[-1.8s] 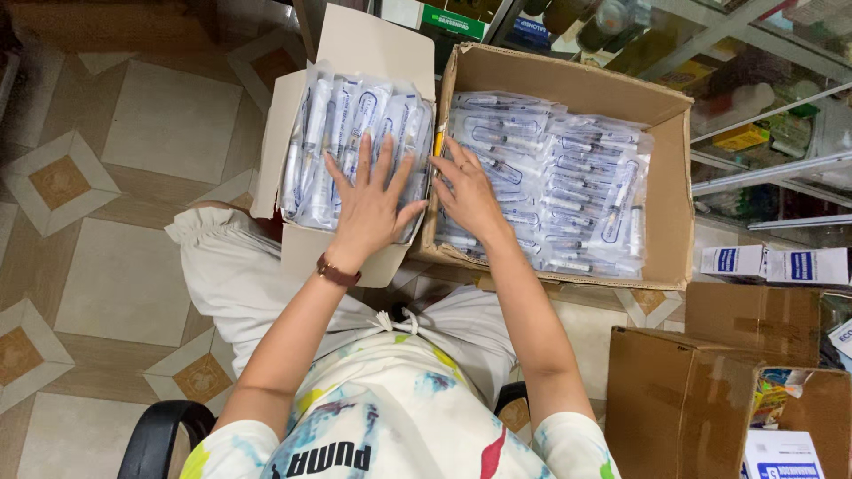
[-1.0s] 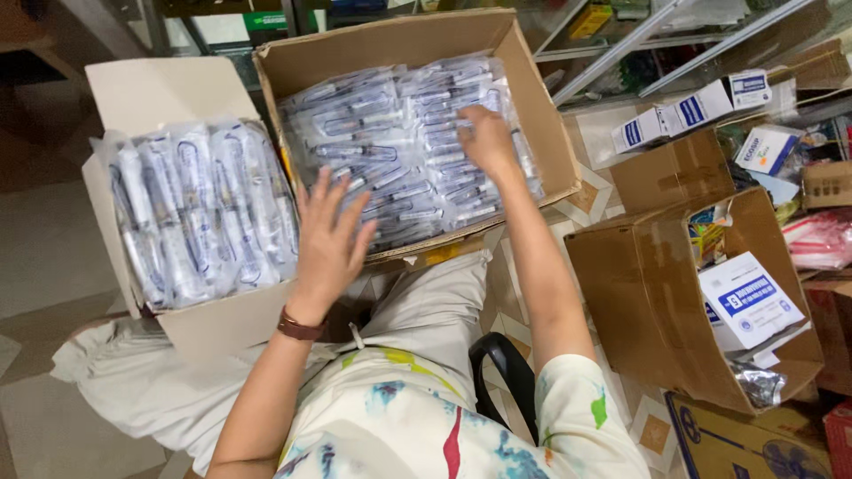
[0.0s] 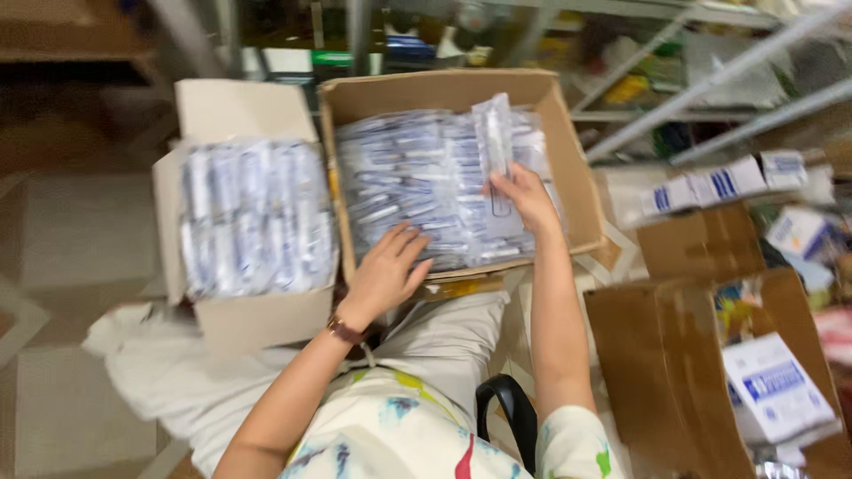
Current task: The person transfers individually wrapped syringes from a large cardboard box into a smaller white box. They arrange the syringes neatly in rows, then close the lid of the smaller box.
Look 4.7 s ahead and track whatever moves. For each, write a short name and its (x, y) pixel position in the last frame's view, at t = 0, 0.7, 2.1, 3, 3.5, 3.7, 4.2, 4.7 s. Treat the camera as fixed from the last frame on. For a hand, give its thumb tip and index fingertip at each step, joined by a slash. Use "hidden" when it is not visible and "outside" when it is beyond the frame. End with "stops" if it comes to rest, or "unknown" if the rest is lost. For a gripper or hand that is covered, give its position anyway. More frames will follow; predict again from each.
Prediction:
individually wrapped syringe: (497, 157) (386, 167) (297, 184) (302, 190) hidden hidden hidden hidden
left hand: (428, 261)/(426, 237) (255, 253)/(230, 226) (226, 257)/(207, 227) (265, 234)/(241, 198) (259, 228)/(235, 195) (284, 227)/(264, 193) (435, 263)/(436, 240) (434, 260)/(431, 240)
right hand: (494, 179)/(489, 175) (389, 205)/(399, 189) (304, 222)/(307, 180) (273, 232)/(263, 210) (406, 173)/(399, 154) (498, 154)/(493, 141) (560, 185)/(561, 181) (549, 194)/(558, 182)

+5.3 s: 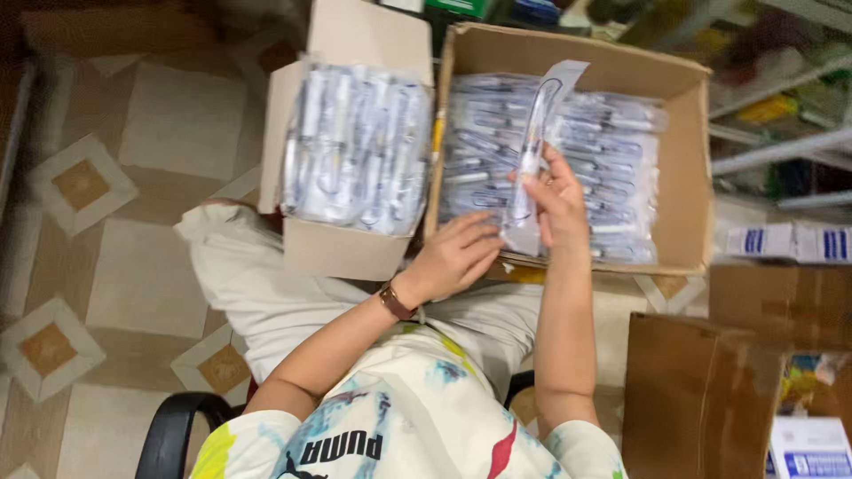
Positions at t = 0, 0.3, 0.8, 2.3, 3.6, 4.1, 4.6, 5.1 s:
small white Vinahankook syringe box: (355, 146) (355, 146) (355, 146) (355, 146) (360, 156) (332, 146) (318, 148) (321, 150)
individually wrapped syringe: (537, 146) (416, 149) (362, 145) (368, 164) hidden hidden hidden hidden
left hand: (490, 255)/(498, 240) (365, 219)/(371, 221) (342, 160)/(334, 133) (363, 123)/(352, 83) (304, 237)/(288, 214) (221, 147)/(204, 103) (256, 133)/(243, 102) (317, 166)/(299, 130)
right hand: (525, 181)/(534, 145) (408, 164)/(420, 128) (373, 173)/(388, 133) (378, 157)/(405, 120) (416, 68)/(422, 59) (439, 123)/(439, 121) (386, 189)/(389, 131) (366, 180)/(347, 154)

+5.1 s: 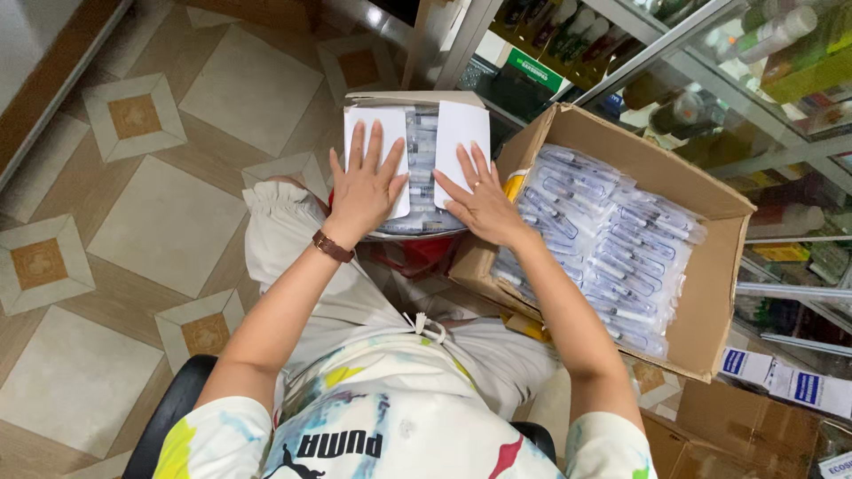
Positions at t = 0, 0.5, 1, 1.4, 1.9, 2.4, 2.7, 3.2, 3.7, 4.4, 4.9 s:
left hand: (405, 178)/(401, 141) (388, 142)/(333, 85) (368, 118)/(326, 66) (363, 128)/(371, 128) (355, 193)/(364, 167) (373, 215)/(367, 180) (365, 210)/(367, 181) (365, 218)/(358, 183) (370, 228)/(366, 198) (355, 225)/(334, 224) (370, 219)/(379, 192)
right hand: (446, 206)/(435, 176) (440, 213)/(440, 172) (442, 211)/(443, 170) (462, 207)/(457, 189) (526, 157)/(522, 138) (471, 215)/(474, 166) (469, 213)/(460, 175) (475, 216)/(461, 184) (472, 221)/(457, 191) (472, 228)/(456, 189) (477, 221)/(457, 190)

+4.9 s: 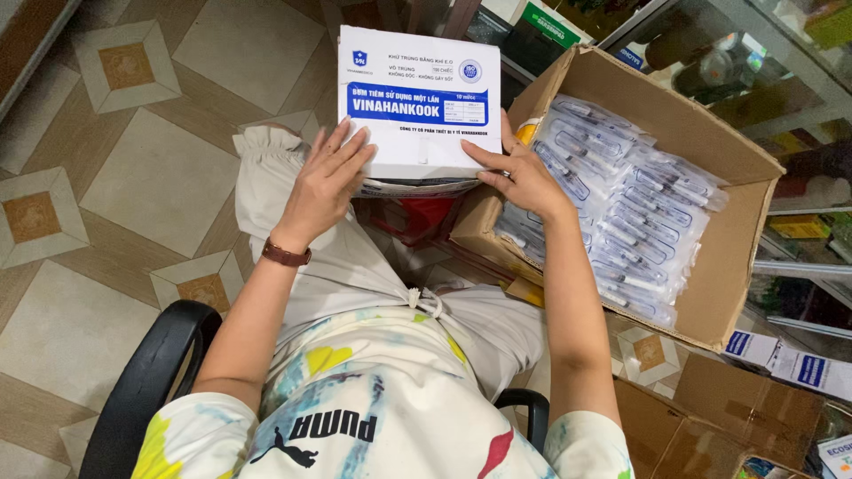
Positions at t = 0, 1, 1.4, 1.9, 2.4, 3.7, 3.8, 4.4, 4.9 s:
small white Vinahankook syringe box: (419, 112) (420, 109) (418, 118) (429, 102) (428, 114) (417, 69) (422, 70) (432, 94) (430, 103)
left hand: (369, 175)/(379, 144) (375, 174)/(377, 156) (398, 195)/(406, 141) (413, 154)/(423, 123) (406, 156)/(426, 124) (389, 166)/(353, 135) (390, 167)/(356, 136) (372, 171)/(352, 131) (414, 175)/(396, 109)
right hand: (481, 182)/(462, 147) (480, 180)/(475, 144) (459, 198)/(479, 158) (478, 164)/(488, 121) (468, 160)/(448, 112) (460, 74)/(449, 9) (460, 77)/(450, 13) (466, 155)/(459, 87) (481, 172)/(476, 105)

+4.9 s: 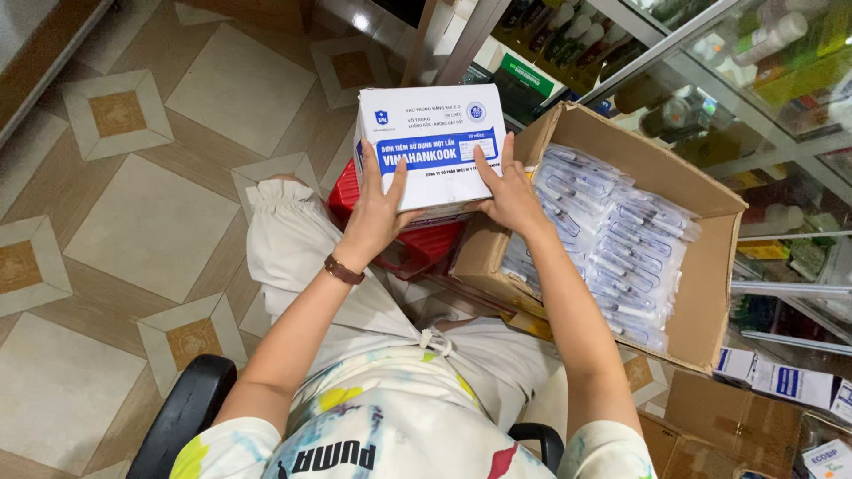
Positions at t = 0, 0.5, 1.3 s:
left hand: (420, 215)/(404, 157) (433, 209)/(406, 160) (410, 196)/(407, 135)
right hand: (481, 209)/(474, 150) (485, 189)/(470, 136) (458, 206)/(483, 147)

